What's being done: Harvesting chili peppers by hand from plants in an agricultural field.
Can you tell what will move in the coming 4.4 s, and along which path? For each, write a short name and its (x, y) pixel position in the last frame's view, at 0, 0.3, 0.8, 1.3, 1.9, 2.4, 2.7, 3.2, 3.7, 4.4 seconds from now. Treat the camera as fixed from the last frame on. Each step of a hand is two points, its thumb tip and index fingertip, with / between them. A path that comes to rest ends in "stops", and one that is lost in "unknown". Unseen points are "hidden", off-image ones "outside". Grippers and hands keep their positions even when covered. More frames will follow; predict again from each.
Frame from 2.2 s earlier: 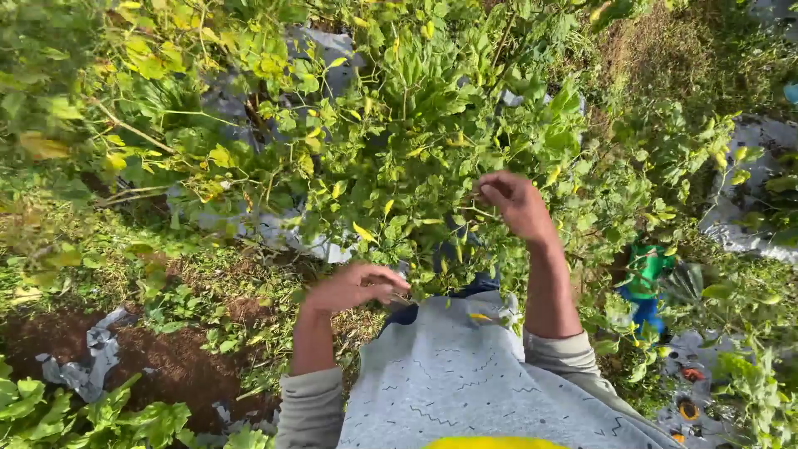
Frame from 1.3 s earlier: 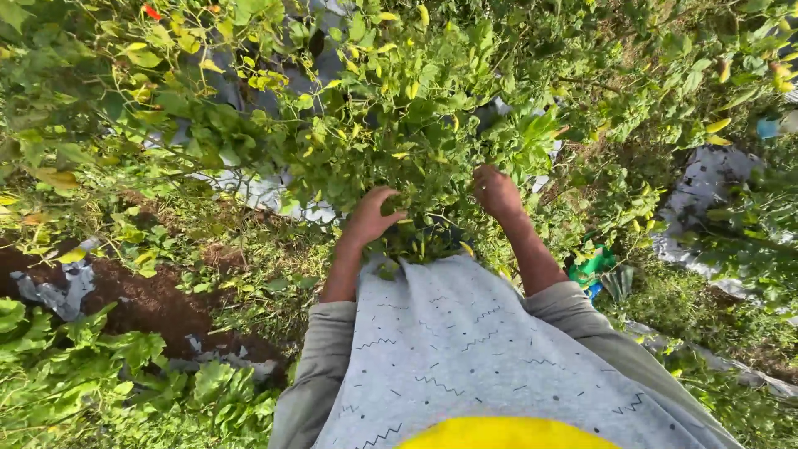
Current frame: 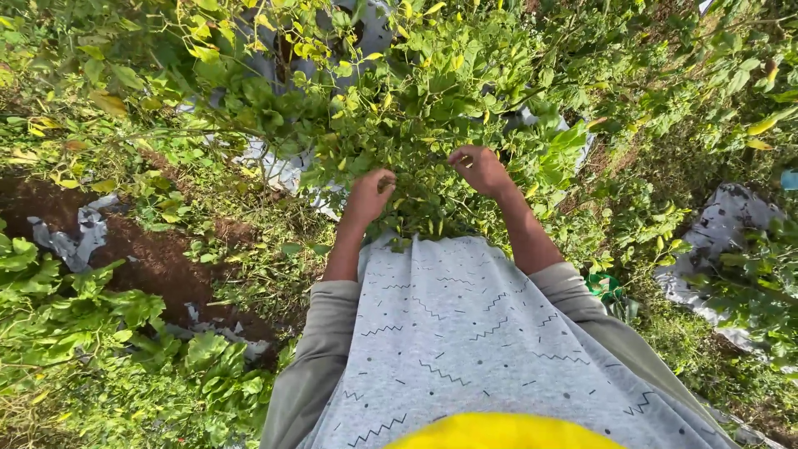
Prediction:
left hand: (392, 186)/(394, 176) (401, 190)/(400, 183) (404, 197)/(406, 187) (397, 203)/(400, 199) stops
right hand: (453, 166)/(446, 162) (467, 157)/(460, 152) (502, 126)/(499, 121) (477, 120)/(487, 108) (490, 117)/(485, 120) (485, 120)/(482, 122) (486, 117)/(482, 117) (483, 121)/(482, 121) (486, 118)/(489, 124) (493, 117)/(496, 110)

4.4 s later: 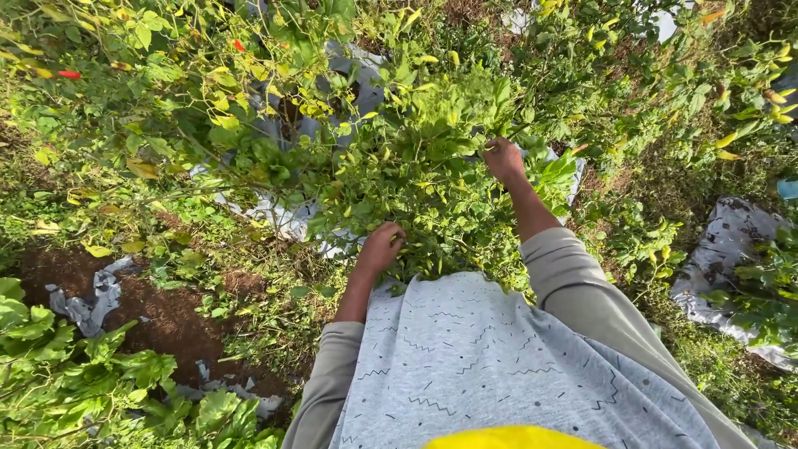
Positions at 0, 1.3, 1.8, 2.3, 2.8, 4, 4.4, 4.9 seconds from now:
left hand: (400, 241)/(404, 239) (398, 239)/(401, 237) (399, 240)/(402, 238) (400, 242)/(402, 241) (401, 243)/(403, 241) (400, 244)/(402, 242) (400, 243)/(402, 242) (368, 231)/(377, 221)
right hand: (480, 155)/(483, 149) (482, 119)/(482, 118) (483, 140)/(484, 148) (469, 141)/(471, 143) (478, 145)/(472, 152) (453, 180)/(455, 178) (450, 164)/(453, 162) (442, 167)/(438, 161)

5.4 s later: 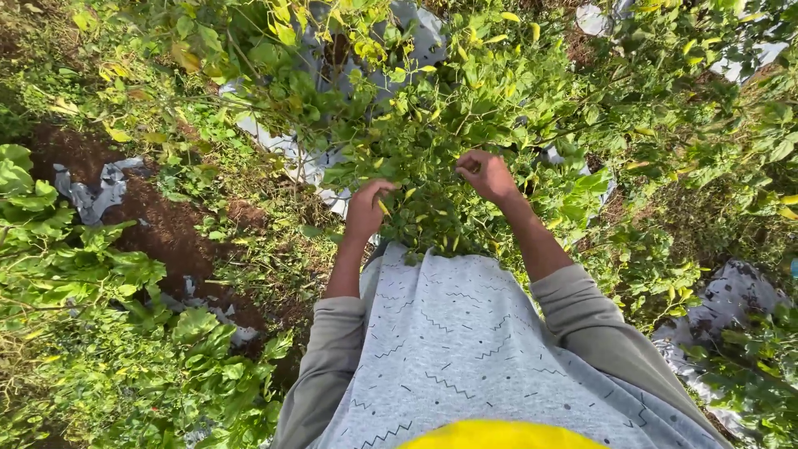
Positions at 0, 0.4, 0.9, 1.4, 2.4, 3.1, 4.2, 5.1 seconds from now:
left hand: (376, 196)/(393, 189) (350, 197)/(363, 199) (338, 200)/(350, 202) (339, 207)/(350, 203) (354, 182)/(343, 178) (358, 185)/(349, 183) (344, 197)/(335, 192) (326, 188)/(328, 185)
right hand: (457, 177)/(456, 171) (469, 168)/(462, 169) (467, 195)/(460, 191) (467, 194)/(468, 191) (487, 192)/(486, 189) (488, 190)/(489, 186) (477, 193)/(477, 189) (479, 192)/(480, 188)

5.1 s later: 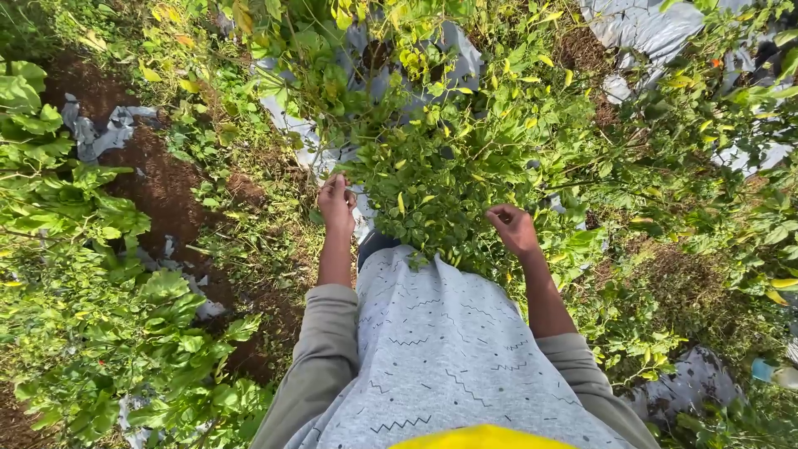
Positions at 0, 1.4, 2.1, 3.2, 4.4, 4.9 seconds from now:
left hand: (339, 178)/(342, 176) (390, 170)/(386, 159) (393, 175)/(388, 173) (398, 182)/(398, 169) (359, 175)/(362, 172) (378, 135)/(382, 124)
right hand: (486, 217)/(487, 213) (490, 220)/(492, 216) (495, 224)/(495, 221) (489, 225)/(491, 220) (462, 212)/(462, 209) (461, 197)/(461, 196)

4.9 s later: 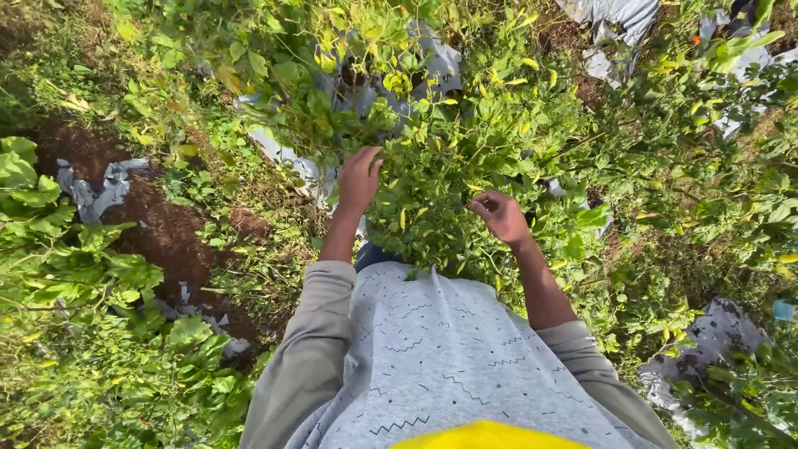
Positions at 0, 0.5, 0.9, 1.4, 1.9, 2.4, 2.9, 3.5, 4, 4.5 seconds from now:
small chili pepper: hidden (405, 168) (364, 168) (359, 165) (359, 156) (362, 157) (364, 159) (356, 160) (350, 160) (342, 162)
left hand: (379, 159)/(381, 147) (374, 173)/(381, 169) (355, 165)/(361, 163) (357, 166)/(356, 161) (354, 157)/(358, 146) (355, 160)/(361, 154) (357, 161)/(362, 157) (346, 151)/(351, 150) (344, 152)/(350, 150) (337, 152)/(344, 151)
right hand: (472, 208)/(471, 207) (403, 175)/(402, 171) (367, 173)/(367, 167) (365, 167)/(362, 163) (361, 161)/(365, 150) (365, 160)/(369, 147) (365, 165)/(366, 151) (373, 162)/(374, 152) (356, 166)/(353, 162) (349, 166)/(345, 164)

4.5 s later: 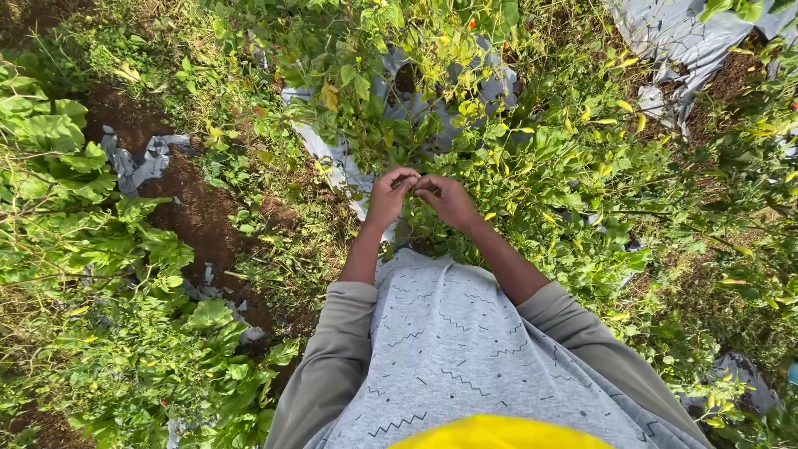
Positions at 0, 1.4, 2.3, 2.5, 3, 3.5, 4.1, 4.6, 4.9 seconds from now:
left hand: (412, 175)/(418, 174) (415, 178)/(420, 179) (425, 185)/(430, 187) (427, 188)/(430, 189) (429, 192)/(431, 193) (454, 206)/(455, 205) (472, 202)/(482, 197) (479, 207)/(483, 200) (479, 204)/(480, 203)
right hand: (420, 190)/(415, 187) (431, 200)/(430, 197) (491, 164)/(489, 160) (501, 167)/(500, 165) (509, 188)/(509, 187) (492, 206)/(491, 200) (488, 213)/(485, 210) (493, 218)/(486, 215) (499, 215)/(488, 217)

